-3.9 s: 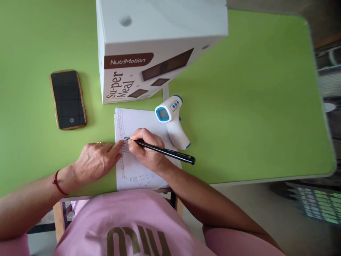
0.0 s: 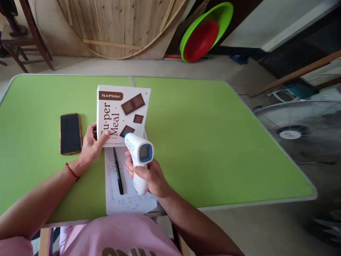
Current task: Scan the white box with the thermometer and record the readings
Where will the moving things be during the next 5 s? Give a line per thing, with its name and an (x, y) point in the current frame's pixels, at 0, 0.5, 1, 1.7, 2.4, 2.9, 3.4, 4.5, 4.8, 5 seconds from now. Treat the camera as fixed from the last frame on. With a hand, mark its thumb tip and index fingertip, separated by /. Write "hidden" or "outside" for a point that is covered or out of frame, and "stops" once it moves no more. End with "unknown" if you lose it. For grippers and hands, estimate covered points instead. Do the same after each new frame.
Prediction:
white NutriMotion Super Meal box: (122, 115) (121, 115) (122, 115) (123, 116) (123, 116) (117, 109) (118, 112) (121, 115) stops
white and blue infrared thermometer: (140, 159) (136, 153) (134, 153) (134, 154) (144, 151) (152, 147) (148, 141) (144, 148) stops
black pen: (118, 171) (118, 171) (118, 171) (118, 171) (118, 171) (118, 171) (118, 171) (122, 170) (131, 168) (140, 172)
left hand: (110, 130)/(101, 127) (115, 143)/(105, 127) (116, 142)/(108, 128) (115, 143)/(108, 127) (116, 142)/(106, 125) (109, 133)/(97, 111) (104, 131)/(95, 115) (113, 186)/(112, 184) stops
right hand: (131, 168)/(127, 156) (126, 158)/(123, 152) (124, 158)/(123, 158) (123, 160)/(125, 163) (130, 159)/(133, 158) (137, 155)/(140, 153) (142, 150)/(151, 150) (122, 160)/(116, 158) (126, 165)/(127, 153) (128, 162)/(120, 160)

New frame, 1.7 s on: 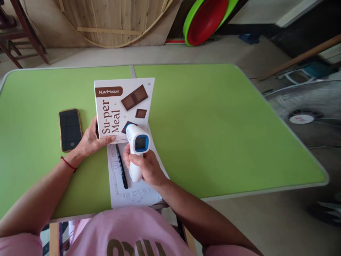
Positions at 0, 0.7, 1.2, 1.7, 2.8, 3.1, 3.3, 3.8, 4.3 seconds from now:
white NutriMotion Super Meal box: (123, 110) (124, 109) (117, 102) (117, 105) (121, 109) stops
white and blue infrared thermometer: (137, 149) (148, 145) (156, 141) (151, 134) (147, 141) stops
black pen: (121, 167) (121, 167) (121, 167) (121, 167) (125, 166) (134, 164) (143, 167) (145, 164) (142, 166)
left hand: (117, 138)/(108, 122) (117, 137)/(106, 119) (110, 128)/(96, 105) (105, 126)/(94, 110) (117, 181)/(115, 179) stops
right hand: (126, 155)/(127, 158) (133, 154)/(136, 152) (140, 150)/(143, 146) (145, 143)/(153, 143) (124, 155)/(118, 153) (129, 160)/(129, 148) (131, 157)/(123, 155) (121, 160)/(124, 162) (120, 160)/(122, 165)

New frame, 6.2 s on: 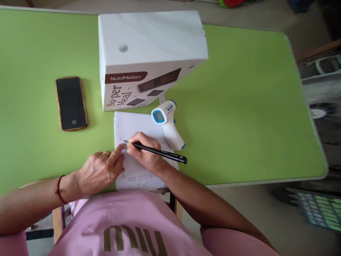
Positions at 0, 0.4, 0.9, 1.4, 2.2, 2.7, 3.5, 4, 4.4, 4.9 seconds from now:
white NutriMotion Super Meal box: (143, 72) (143, 72) (143, 72) (143, 72) (143, 72) (143, 72) (140, 72) (166, 42) (154, 80) (154, 78)
white and blue infrared thermometer: (168, 123) (168, 123) (168, 123) (168, 123) (168, 123) (168, 123) (161, 117) (160, 125) (157, 137) (155, 138)
black pen: (157, 151) (160, 151) (162, 151) (159, 150) (158, 151) (154, 151) (136, 155) stops
left hand: (119, 161)/(118, 159) (119, 161)/(118, 159) (119, 161)/(118, 159) (119, 162)/(118, 159) (119, 162)/(118, 159) (114, 145)/(113, 141) (117, 106)/(105, 82) (125, 102)/(113, 92) (126, 114)/(112, 103) (128, 116)/(117, 104)
right hand: (128, 141)/(131, 149) (131, 141)/(133, 147) (132, 141)/(134, 148) (130, 141)/(132, 147) (129, 141)/(132, 147) (144, 132)/(133, 132) (155, 127)/(163, 124) unknown

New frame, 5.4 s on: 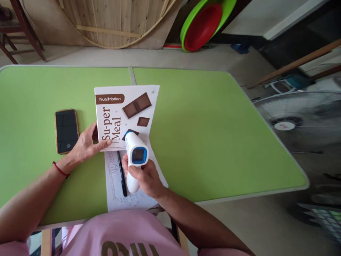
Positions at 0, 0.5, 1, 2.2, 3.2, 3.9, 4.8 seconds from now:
white NutriMotion Super Meal box: (125, 117) (125, 117) (124, 116) (119, 104) stops
white and blue infrared thermometer: (135, 158) (136, 158) (136, 157) (149, 140) (150, 146) stops
black pen: (122, 174) (122, 174) (122, 174) (122, 174) (156, 166) (142, 175) (143, 176)
right hand: (125, 166)/(128, 169) (125, 165)/(127, 170) (125, 166)/(127, 167) (142, 144)/(149, 138) (129, 161)/(123, 160) (117, 165)/(119, 171) (118, 165)/(121, 170)

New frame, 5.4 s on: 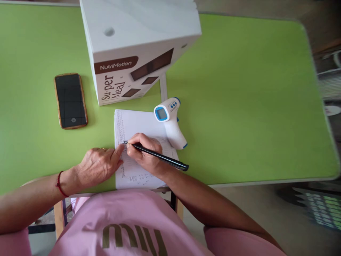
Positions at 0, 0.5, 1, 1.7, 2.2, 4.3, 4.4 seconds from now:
white NutriMotion Super Meal box: (136, 61) (136, 61) (136, 61) (136, 61) (136, 61) hidden (121, 68)
white and blue infrared thermometer: (171, 122) (171, 122) (171, 122) (171, 122) (171, 122) (163, 112) (163, 113)
black pen: (157, 155) (158, 155) (161, 155) (161, 154) (160, 154) (130, 149) (130, 149)
right hand: (128, 143)/(131, 149) (128, 143)/(132, 149) (131, 142)/(134, 148) (130, 142)/(133, 148) (129, 142)/(133, 148) (154, 121)/(170, 103) (154, 123)/(170, 110)

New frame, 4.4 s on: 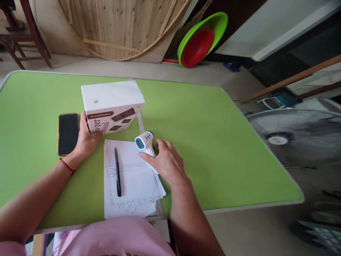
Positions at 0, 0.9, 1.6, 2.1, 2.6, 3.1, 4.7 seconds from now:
white NutriMotion Super Meal box: (112, 112) (124, 120) (122, 120) (121, 120) (121, 120) (121, 120) (110, 108)
white and blue infrared thermometer: (147, 144) (144, 162) (133, 159) (132, 159) (132, 159) (132, 158) (148, 140)
left hand: (106, 130)/(91, 112) (109, 135)/(101, 128) (109, 135)/(99, 130) (114, 139)/(101, 128) stops
right hand: (141, 152)/(153, 141) (132, 175)/(130, 167) (123, 166)/(122, 161) (123, 165)/(120, 162) (123, 165)/(120, 162) (123, 165)/(120, 161) (143, 149)/(148, 146)

